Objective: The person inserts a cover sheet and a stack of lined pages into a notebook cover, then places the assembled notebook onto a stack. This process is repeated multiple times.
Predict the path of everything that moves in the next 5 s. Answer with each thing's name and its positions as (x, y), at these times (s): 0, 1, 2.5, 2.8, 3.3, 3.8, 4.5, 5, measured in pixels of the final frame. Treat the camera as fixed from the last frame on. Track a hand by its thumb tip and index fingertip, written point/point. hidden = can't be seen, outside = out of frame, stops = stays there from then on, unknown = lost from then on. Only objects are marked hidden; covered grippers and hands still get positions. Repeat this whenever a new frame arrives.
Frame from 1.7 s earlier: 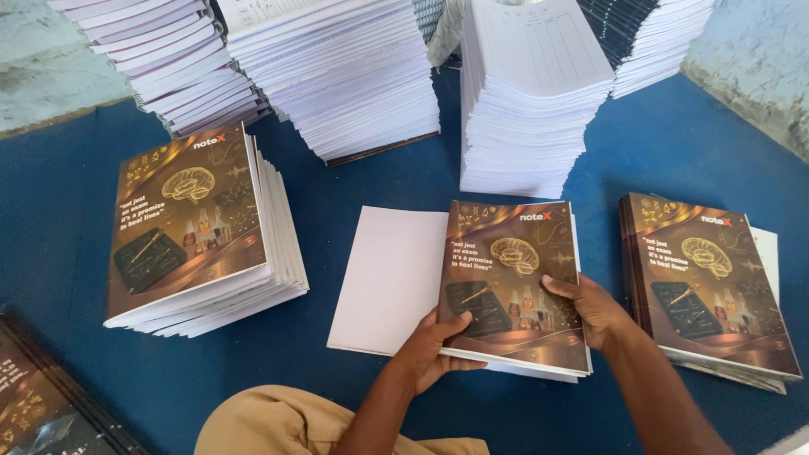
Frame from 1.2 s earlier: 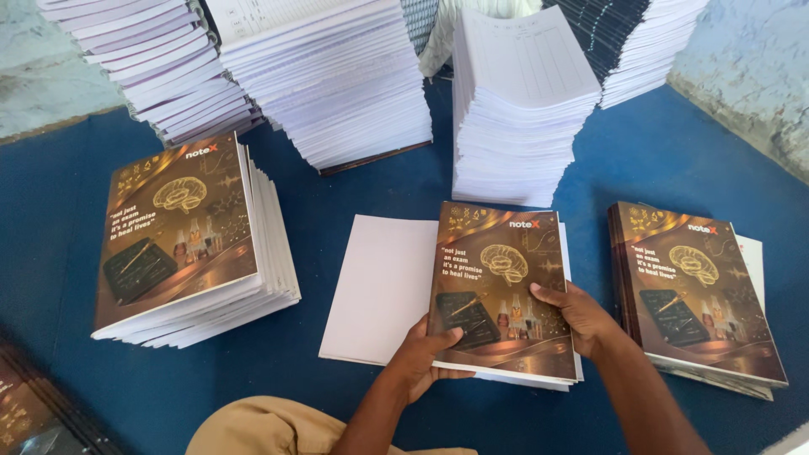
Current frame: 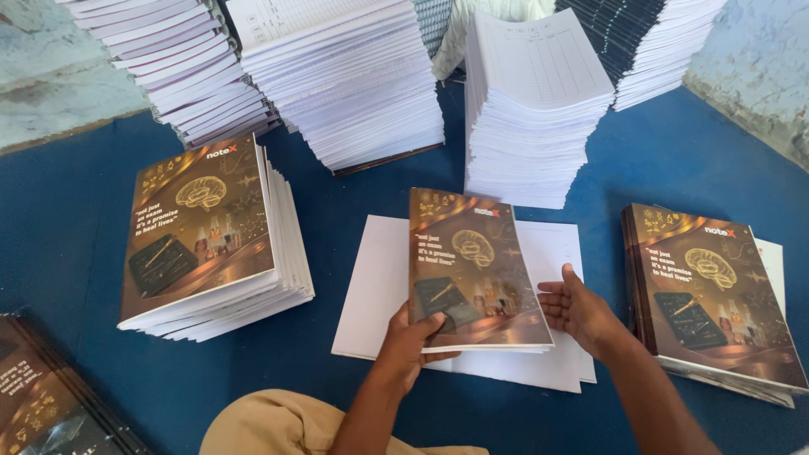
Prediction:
brown noteX notebook: (473, 269) (365, 208) (185, 201) (189, 215) (192, 222) stops
left hand: (440, 315)/(439, 297) (329, 264)/(319, 248) (143, 259)/(143, 249) (148, 269)/(146, 262) (153, 273)/(132, 271) (163, 278)/(126, 280) (168, 259)/(106, 219) (309, 225)/(286, 192)

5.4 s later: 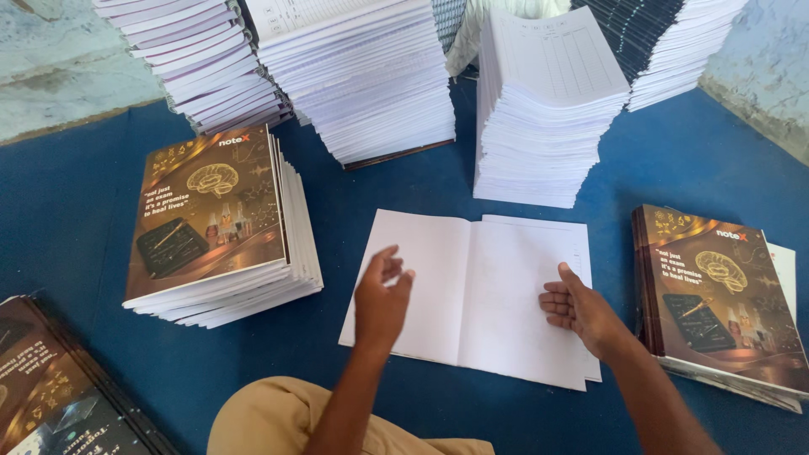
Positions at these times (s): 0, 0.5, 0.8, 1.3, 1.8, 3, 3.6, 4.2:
brown noteX folded cover: (722, 296) (722, 296) (722, 296) (722, 296) (722, 296) (706, 292) (660, 294) (607, 294)
left hand: (411, 272)/(397, 246) (453, 311)/(443, 282) (456, 324)/(450, 295) (457, 325)/(451, 298) (454, 325)/(450, 298) (455, 323)/(451, 296) (456, 324)/(453, 298) (459, 323)/(457, 301)
right hand: (565, 265)/(548, 290) (564, 264)/(548, 289) (566, 265)/(549, 287) (569, 262)/(567, 274) (613, 256)/(625, 250) (628, 296)/(650, 293) (583, 296)/(588, 301) (534, 306)/(538, 306)

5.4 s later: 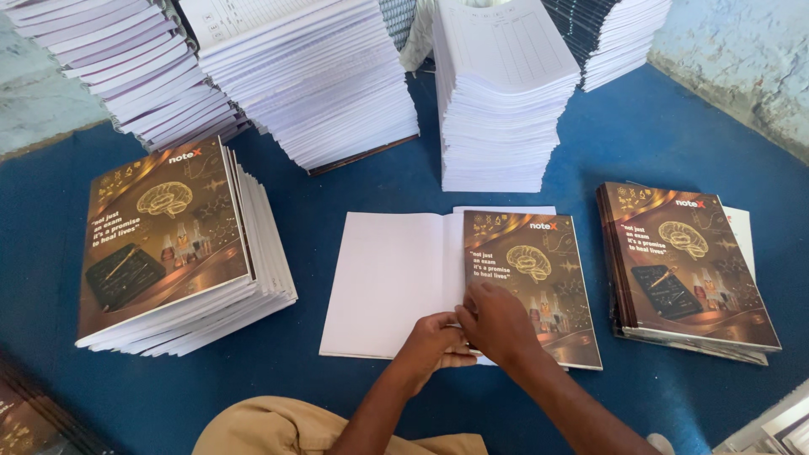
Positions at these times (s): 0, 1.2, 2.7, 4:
brown noteX folded cover: (528, 288) (522, 286) (503, 268) (478, 288)
left hand: (465, 331)/(475, 325) (456, 337)/(451, 305) (453, 323)/(449, 307) (482, 355)/(460, 321)
right hand: (460, 307)/(474, 308) (550, 280)/(574, 286) (532, 251)/(513, 260) (456, 333)/(498, 297)

